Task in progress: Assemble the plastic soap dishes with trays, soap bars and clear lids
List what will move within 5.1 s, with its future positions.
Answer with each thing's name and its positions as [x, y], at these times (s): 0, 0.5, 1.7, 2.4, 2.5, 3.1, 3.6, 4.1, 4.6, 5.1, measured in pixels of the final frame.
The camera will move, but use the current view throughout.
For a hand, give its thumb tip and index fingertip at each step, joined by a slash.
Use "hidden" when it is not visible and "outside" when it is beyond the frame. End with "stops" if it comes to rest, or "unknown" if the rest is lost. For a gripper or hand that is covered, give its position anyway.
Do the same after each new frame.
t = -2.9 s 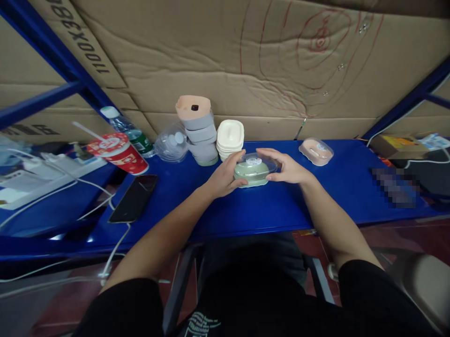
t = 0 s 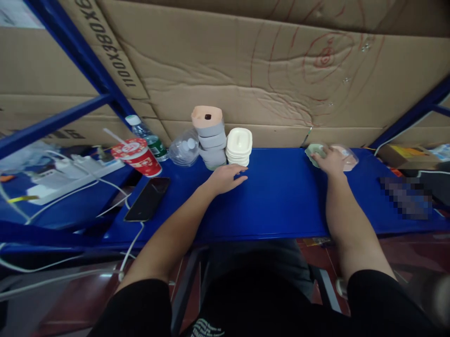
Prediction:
cream oval tray: [240, 140] [240, 140] [256, 187] [256, 188] [256, 188] [256, 188] [256, 188] [256, 188] [256, 188] [253, 197]
pink soap dish: [207, 117] [207, 117] [207, 117] [207, 117] [207, 117] [204, 112] [188, 102] [248, 133] [260, 172] [254, 184]
left hand: [245, 177]/[247, 170] [224, 155]/[222, 146] [246, 194]/[242, 183] [191, 146]/[174, 132] [188, 143]/[172, 130] [201, 135]/[196, 128] [192, 129]/[193, 132] [238, 161]/[233, 160] [247, 164]/[249, 168] [244, 178]/[245, 183]
right hand: [311, 153]/[319, 149] [273, 164]/[273, 152] [270, 171]/[267, 163] [268, 173]/[267, 164] [268, 174]/[266, 165] [268, 174]/[267, 164] [268, 175]/[267, 164] [269, 171]/[280, 137] [263, 192]/[261, 158] [261, 200]/[258, 175]

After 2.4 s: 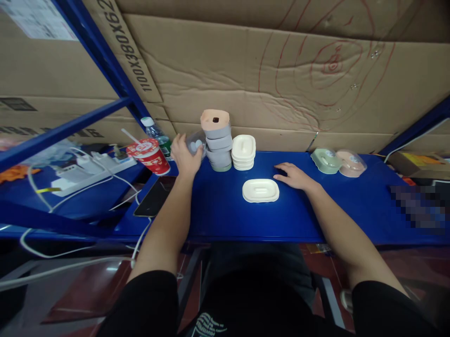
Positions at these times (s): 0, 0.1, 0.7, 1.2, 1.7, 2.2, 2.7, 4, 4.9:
cream oval tray: [261, 190] [261, 190] [261, 190] [261, 190] [261, 190] [261, 190] [257, 199] hidden hidden
pink soap dish: [215, 120] [215, 120] [213, 116] [199, 106] [254, 137] [265, 175] [258, 186] [296, 161] [267, 181]
left hand: [200, 147]/[185, 134] [197, 144]/[183, 131] [209, 137]/[205, 130] [201, 131]/[202, 134] [243, 163]/[238, 162] [252, 167]/[254, 171] [248, 180]/[249, 185] [250, 188]/[248, 176] [187, 144]/[185, 137]
right hand: [273, 177]/[272, 168] [273, 177]/[271, 168] [273, 177]/[272, 167] [273, 178]/[272, 167] [274, 174]/[285, 141] [266, 195]/[266, 161] [264, 203]/[262, 178] [286, 172]/[287, 160] [266, 195]/[263, 185]

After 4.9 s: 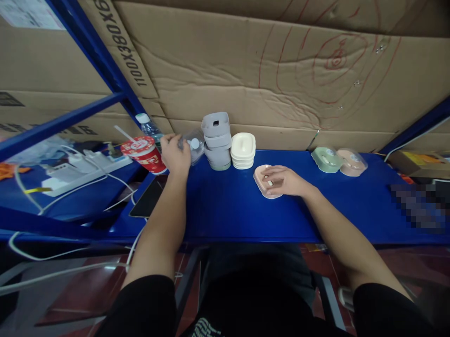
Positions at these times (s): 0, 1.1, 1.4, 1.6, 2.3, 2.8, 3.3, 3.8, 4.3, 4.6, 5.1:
clear plastic lid: [191, 147] [190, 147] [189, 146] [189, 145] [191, 146] [166, 120] [264, 170] [266, 171] [265, 178] [263, 178] [261, 176]
left hand: [185, 142]/[183, 135] [180, 145]/[181, 135] [179, 144]/[179, 136] [178, 144]/[179, 137] [185, 139]/[184, 137] [149, 130]/[143, 119] [241, 165]/[242, 164] [251, 171]/[254, 167] [255, 187]/[259, 177] [251, 188]/[255, 177] [250, 184]/[254, 172]
right hand: [266, 195]/[264, 185] [266, 194]/[260, 177] [266, 193]/[260, 177] [266, 192]/[260, 177] [266, 191]/[261, 176] [269, 189]/[270, 161] [289, 176]/[266, 156] [284, 182]/[269, 154] [272, 198]/[265, 159] [270, 196]/[263, 163] [265, 199]/[259, 163]

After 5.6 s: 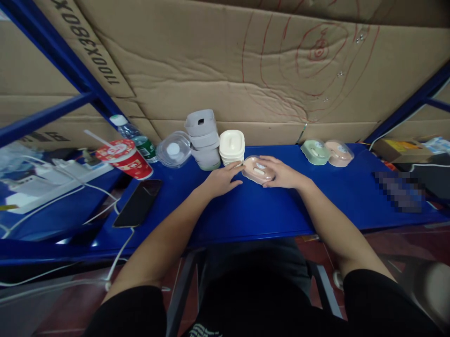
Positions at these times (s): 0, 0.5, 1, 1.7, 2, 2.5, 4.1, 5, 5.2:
pink soap dish: [258, 171] [257, 172] [269, 167] [296, 149] [298, 154] stops
clear plastic lid: [259, 168] [259, 168] [270, 163] [296, 146] [299, 151] stops
cream oval tray: [231, 142] [231, 142] [231, 142] [231, 142] [231, 142] [231, 143] [251, 185] [243, 191] [243, 191]
gray soap dish: [201, 123] [201, 123] [201, 123] [201, 123] [201, 123] [201, 123] hidden hidden [252, 171]
left hand: [239, 181]/[244, 167] [240, 184]/[242, 174] [240, 185]/[242, 172] [241, 185]/[242, 173] [234, 170]/[234, 160] [231, 166]/[228, 149] unknown
right hand: [261, 189]/[254, 160] [261, 190]/[257, 157] [272, 182]/[272, 153] [272, 166]/[277, 148] [265, 170]/[265, 154] [257, 180]/[253, 166] [260, 176]/[257, 172] [261, 172]/[259, 150] [264, 162]/[267, 172]

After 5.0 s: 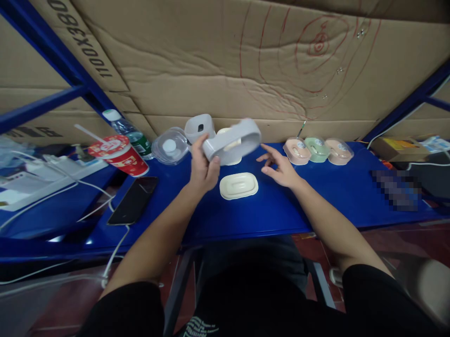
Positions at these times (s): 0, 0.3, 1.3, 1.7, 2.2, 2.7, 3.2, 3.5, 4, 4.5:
gray soap dish: hidden [250, 168] [243, 179] [243, 179] [244, 181] [244, 181] [244, 181] [244, 181] [243, 183] [247, 179]
clear plastic lid: [170, 146] [170, 146] [170, 146] [173, 144] [166, 138] [203, 126] [250, 162] [244, 172] [243, 178] [246, 174]
right hand: [259, 170]/[257, 147] [261, 159]/[265, 170] [251, 171]/[255, 174] [251, 173]/[255, 175] [252, 175]/[254, 176] [253, 166]/[253, 168] [263, 167]/[253, 158] [257, 185]/[250, 164] [258, 193]/[249, 169] [259, 190]/[250, 158]

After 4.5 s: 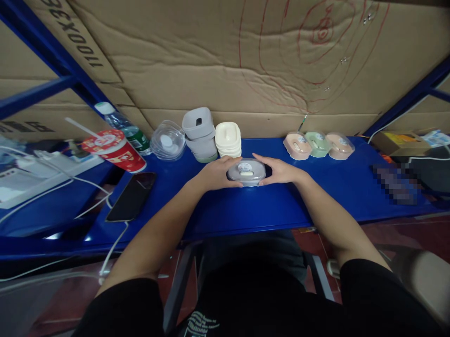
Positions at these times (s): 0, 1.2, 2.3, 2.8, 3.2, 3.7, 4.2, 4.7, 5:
gray soap dish: [247, 174] [279, 153] [279, 147] stops
clear plastic lid: [246, 169] [280, 151] [279, 143] stops
cream oval tray: [228, 134] [228, 134] [228, 134] [228, 134] [228, 134] [228, 137] [246, 179] stops
left hand: [240, 184]/[242, 159] [243, 185]/[244, 163] [212, 144]/[195, 125] [175, 131]/[162, 119] [209, 143]/[208, 140] [235, 164]/[233, 154] [240, 177]/[235, 176] [202, 139]/[192, 123] [200, 141]/[194, 129]
right hand: [259, 186]/[250, 154] [272, 162]/[277, 145] [256, 172]/[252, 161] [257, 174]/[252, 162] [256, 175]/[251, 163] [257, 176]/[251, 164] [258, 167]/[253, 157] [254, 177]/[249, 169] [254, 177]/[248, 169]

